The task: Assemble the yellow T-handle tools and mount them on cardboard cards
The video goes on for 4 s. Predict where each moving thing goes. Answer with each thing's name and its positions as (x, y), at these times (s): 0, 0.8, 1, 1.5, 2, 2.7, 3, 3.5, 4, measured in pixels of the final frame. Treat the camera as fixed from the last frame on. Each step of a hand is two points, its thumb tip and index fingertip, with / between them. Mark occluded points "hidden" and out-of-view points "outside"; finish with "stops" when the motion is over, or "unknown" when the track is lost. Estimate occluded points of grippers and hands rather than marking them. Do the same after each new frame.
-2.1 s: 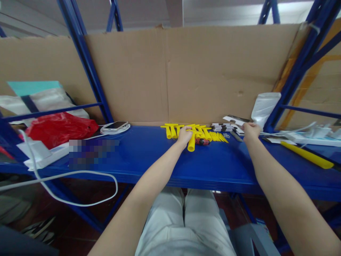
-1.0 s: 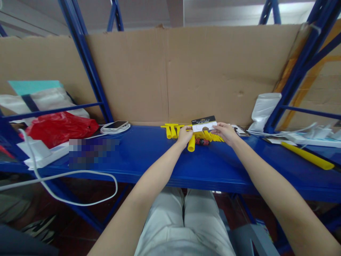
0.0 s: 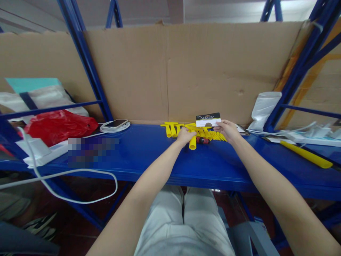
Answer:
black and white cardboard card: (208, 120) (205, 120) (203, 122) (199, 124) (202, 119) (198, 123) stops
assembled yellow T-handle scraper: (193, 138) (177, 124) (184, 125) (206, 138) (209, 139) (209, 138) stops
left hand: (196, 133)/(193, 131) (175, 121)/(176, 122) (182, 120)/(183, 122) (197, 124)/(198, 123) (189, 117)/(194, 118) (192, 127)/(185, 119) (192, 128)/(185, 118) (192, 128)/(186, 118) (194, 129)/(189, 119)
right hand: (214, 123)/(217, 122) (210, 121)/(214, 122) (208, 123)/(212, 124) (205, 124)/(210, 126) (207, 120)/(212, 123) (203, 128)/(208, 118) (201, 134)/(201, 119) (202, 134)/(196, 133) (203, 135)/(196, 133)

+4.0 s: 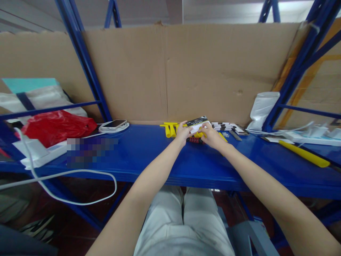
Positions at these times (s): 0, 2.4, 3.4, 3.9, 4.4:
black and white cardboard card: (197, 124) (268, 139) (271, 138) (273, 138) (274, 139)
assembled yellow T-handle scraper: (206, 137) (292, 148) (293, 150) (295, 151) (296, 152)
right hand: (203, 135)/(196, 133) (273, 145)/(270, 142) (276, 141)/(282, 140) unknown

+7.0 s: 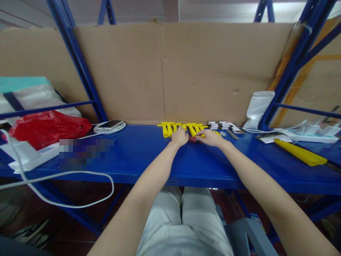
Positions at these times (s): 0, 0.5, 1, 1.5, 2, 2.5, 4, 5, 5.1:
yellow T-shaped handle: (185, 129) (194, 123) (208, 127) (203, 128) (195, 132) (189, 133) stops
metal scraper blade: (232, 134) (232, 134) (232, 134) (232, 134) (232, 134) hidden hidden (202, 122) (201, 124)
left hand: (187, 133)/(186, 130) (194, 128)/(197, 129) (201, 133)/(204, 136) (201, 136)/(203, 128) (196, 135)/(197, 125) (190, 135)/(196, 128) stops
right hand: (197, 137)/(194, 138) (200, 124)/(195, 126) (213, 121)/(211, 123) (205, 125)/(207, 123) (199, 128)/(198, 126) (211, 122)/(208, 122) unknown

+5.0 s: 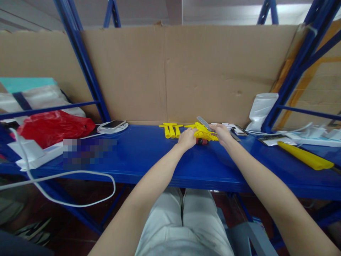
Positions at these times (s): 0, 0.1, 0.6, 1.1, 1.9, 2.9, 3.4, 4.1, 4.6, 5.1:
metal scraper blade: (204, 123) (203, 125) (202, 126) (204, 127) (207, 130) (205, 132) stops
yellow plastic clamp plate: hidden hidden hidden hidden hidden hidden hidden (220, 135) (222, 129) (217, 126)
right hand: (207, 126)/(209, 127) (206, 126)/(209, 128) (206, 128)/(208, 132) (205, 129)/(207, 131) (205, 129)/(206, 130) (219, 131)/(216, 132) (221, 137)/(224, 134) (221, 136)/(225, 133) (223, 129)/(223, 130) (217, 124)/(215, 123)

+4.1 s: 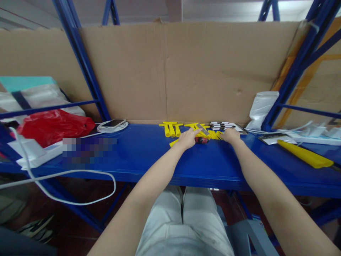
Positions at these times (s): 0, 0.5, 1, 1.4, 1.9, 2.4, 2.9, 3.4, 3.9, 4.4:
yellow plastic clamp plate: (220, 134) (222, 127) (217, 125) (209, 129) (208, 132) (207, 131) (206, 132) (206, 131) (210, 133) (210, 134)
left hand: (193, 137)/(201, 128) (193, 137)/(201, 129) (193, 137)/(200, 129) (196, 137)/(201, 127) (198, 137)/(202, 130) (198, 136)/(204, 130) (197, 135)/(203, 127) (197, 135)/(203, 128) (200, 137)/(207, 132) (200, 137)/(209, 130)
right hand: (221, 134)/(225, 132) (223, 127)/(223, 128) (217, 123)/(215, 122) (206, 125)/(209, 126) (202, 126)/(210, 129) (202, 127)/(208, 128) (201, 126)/(207, 129) (202, 126)/(206, 129) stops

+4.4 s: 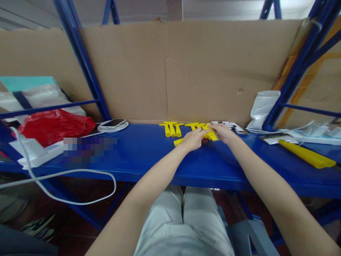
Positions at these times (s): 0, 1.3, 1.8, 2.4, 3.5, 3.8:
right hand: (205, 125)/(207, 127) (227, 137)/(224, 135) unknown

